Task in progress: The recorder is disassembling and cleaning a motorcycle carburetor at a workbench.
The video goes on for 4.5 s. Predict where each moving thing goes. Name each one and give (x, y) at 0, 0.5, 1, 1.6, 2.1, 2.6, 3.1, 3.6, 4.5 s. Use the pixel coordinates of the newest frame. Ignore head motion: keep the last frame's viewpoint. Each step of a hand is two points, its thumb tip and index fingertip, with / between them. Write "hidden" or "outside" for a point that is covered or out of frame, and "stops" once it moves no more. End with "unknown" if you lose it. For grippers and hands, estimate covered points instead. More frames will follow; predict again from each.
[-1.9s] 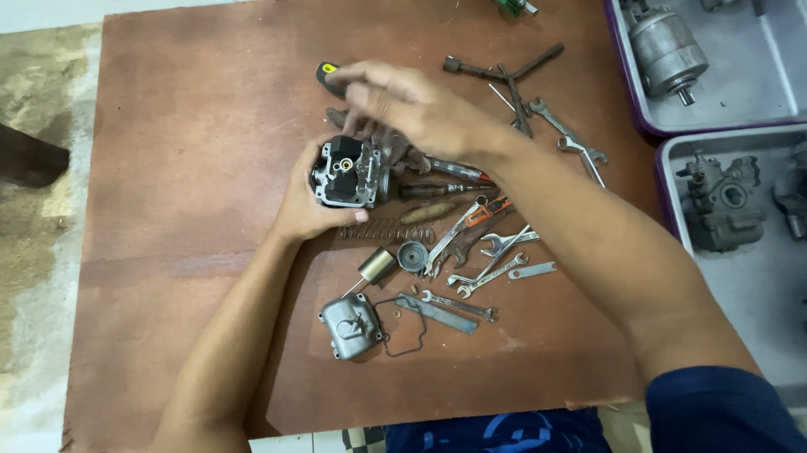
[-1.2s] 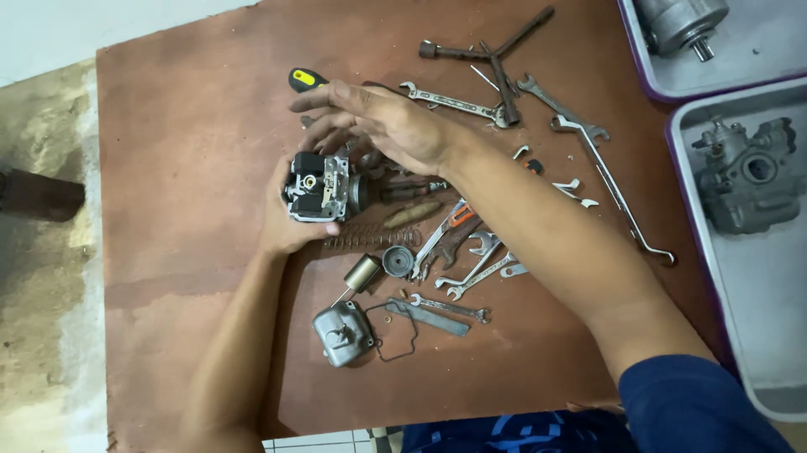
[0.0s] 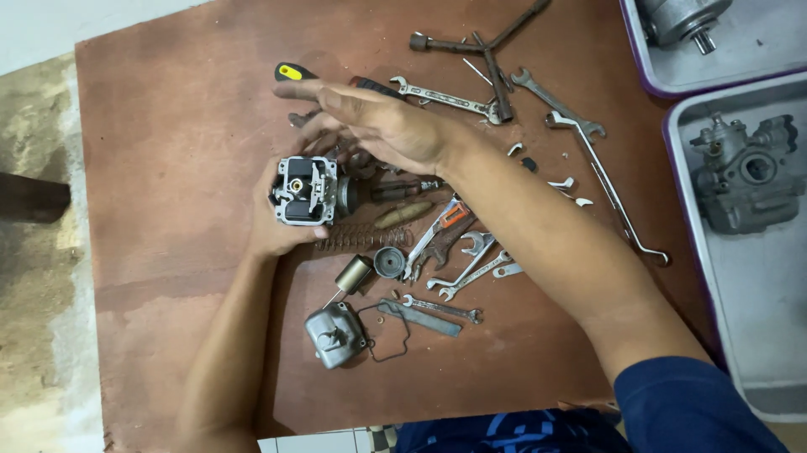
left hand: (326, 233)/(307, 158) (327, 237)/(310, 164) (328, 233)/(309, 173) (331, 234)/(311, 167) (339, 242)/(314, 171) (341, 241)/(314, 169) (339, 245)/(308, 160) (329, 243)/(302, 167) (331, 254)/(299, 168)
right hand: (328, 96)/(276, 91) (331, 96)/(274, 90) (329, 109)/(279, 96) (336, 108)/(283, 82) (318, 116)/(281, 106) (290, 165)/(280, 167) (310, 167)/(296, 144) (330, 244)/(313, 243) (377, 326)/(368, 332)

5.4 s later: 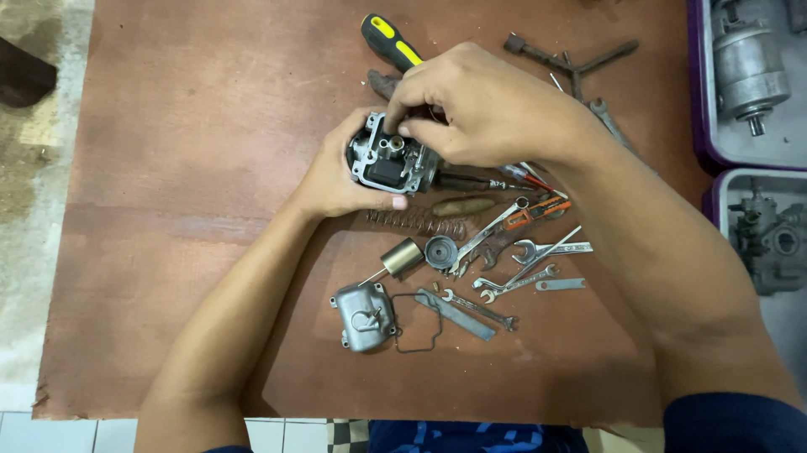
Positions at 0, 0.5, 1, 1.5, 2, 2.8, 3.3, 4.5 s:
small brass jet: (436, 286) (436, 286) (436, 286) hidden hidden (413, 148) (407, 136) (401, 142)
right hand: (422, 128)/(399, 128) (440, 132)/(404, 136) (460, 143)/(428, 139) (456, 277)/(452, 280) (451, 267)/(437, 263) (428, 149)/(401, 111) (424, 134)/(405, 126) (416, 142)/(408, 141)

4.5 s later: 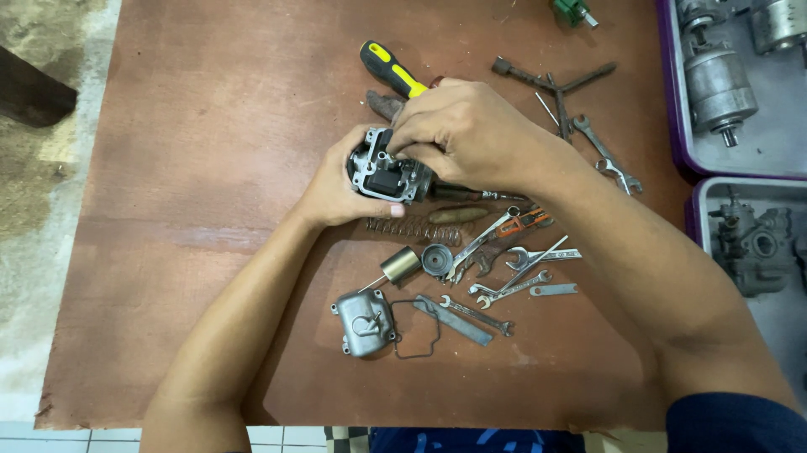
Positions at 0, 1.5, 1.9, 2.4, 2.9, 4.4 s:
right hand: (406, 153)/(399, 151) (382, 151)/(416, 151) (396, 155)/(422, 144) (400, 153)/(430, 148) (417, 151)/(439, 142) (527, 293)/(540, 295)

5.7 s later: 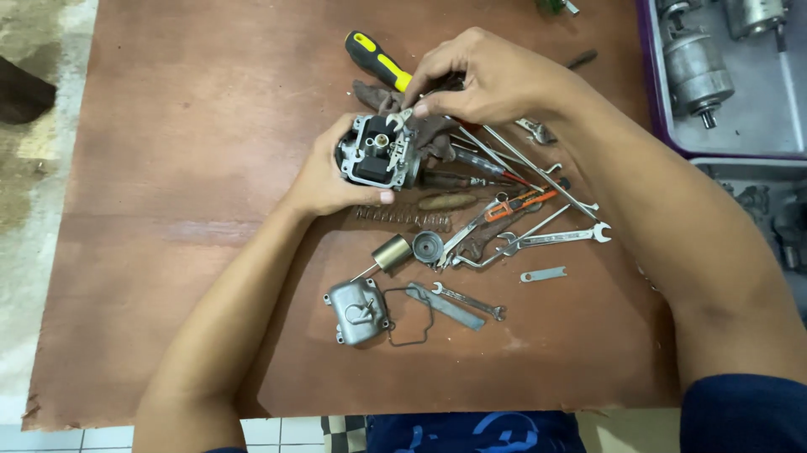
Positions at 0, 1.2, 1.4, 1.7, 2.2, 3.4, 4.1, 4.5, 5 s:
small silver double open-end wrench: (430, 102) (417, 140) (432, 116) (446, 67) (422, 59) (374, 97) (360, 104) (388, 92) (415, 117)
right hand: (426, 113)/(406, 103) (408, 149)/(414, 143) (427, 126)/(419, 122) (440, 66)/(429, 53) (421, 52)/(427, 3) (372, 84)/(359, 51) (352, 95)/(332, 62) (389, 87)/(379, 35) (441, 109)/(437, 90)

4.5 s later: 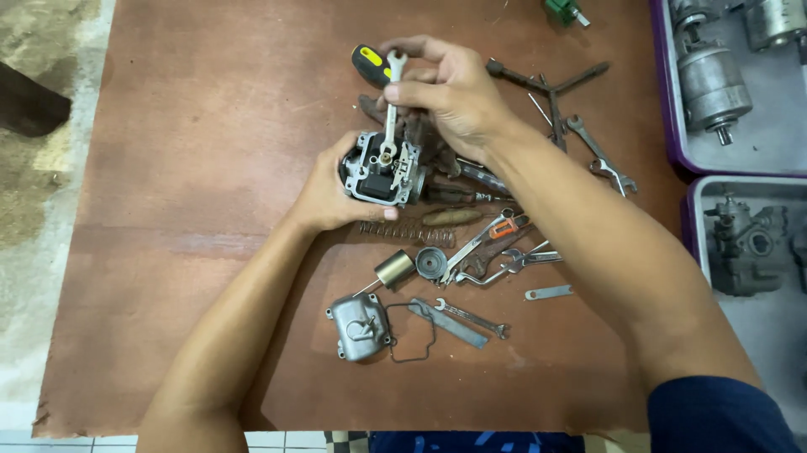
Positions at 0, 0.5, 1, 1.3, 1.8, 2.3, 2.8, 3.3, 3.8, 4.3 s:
small silver double open-end wrench: (392, 107) (418, 130) (424, 131) (426, 134) (426, 138) (425, 145) (425, 148) (421, 155) (423, 149) (479, 175)
left hand: (392, 220)/(383, 148) (393, 219)/(385, 146) (392, 218)/(385, 147) (395, 217)/(383, 156) (396, 218)/(384, 157) (404, 212)/(385, 149) (406, 207)/(379, 150) stops
right hand: (393, 101)/(384, 50) (446, 122)/(442, 103) (442, 129)/(437, 119) (438, 136)/(441, 129) (424, 138)/(439, 134) (422, 147)/(443, 151) (425, 150)/(446, 156) (422, 161)/(447, 169) (427, 153)/(447, 151) (490, 189)/(506, 184)

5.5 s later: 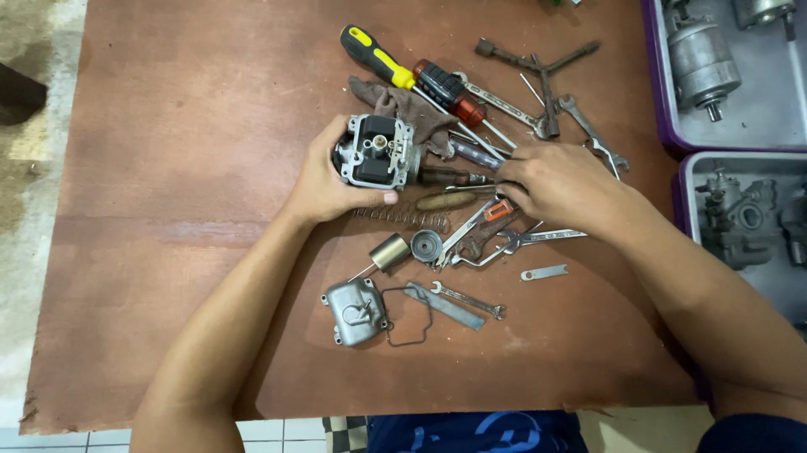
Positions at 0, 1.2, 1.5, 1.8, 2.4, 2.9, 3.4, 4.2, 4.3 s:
open carburetor body with black floats: (377, 152) (373, 143) (372, 140) (367, 137) (361, 130) (366, 135) (367, 139) (371, 143) (370, 144)
thin black rubber gasket: (407, 316) (407, 316) (407, 316) (407, 316) (407, 316) (410, 325) (420, 294) (424, 157) (418, 153)
small brass jet: (380, 141) (373, 135) (370, 132) (365, 128) (360, 117) (367, 126) (368, 129) (373, 138) (373, 139)
left hand: (400, 201)/(378, 129) (401, 189)/(371, 116) (404, 187)/(370, 117) (405, 182)/(370, 117) (403, 173)/(360, 113) (403, 181)/(364, 113) (402, 182)/(364, 115) (393, 193)/(366, 121) (391, 192)/(366, 121)
right hand: (509, 189)/(510, 184) (501, 193)/(507, 184) (497, 195)/(502, 182) (502, 188)/(506, 178) (428, 270)/(433, 243) (410, 299)/(419, 291) (439, 267)/(441, 260) (463, 133)/(457, 131) (453, 127)/(446, 127)

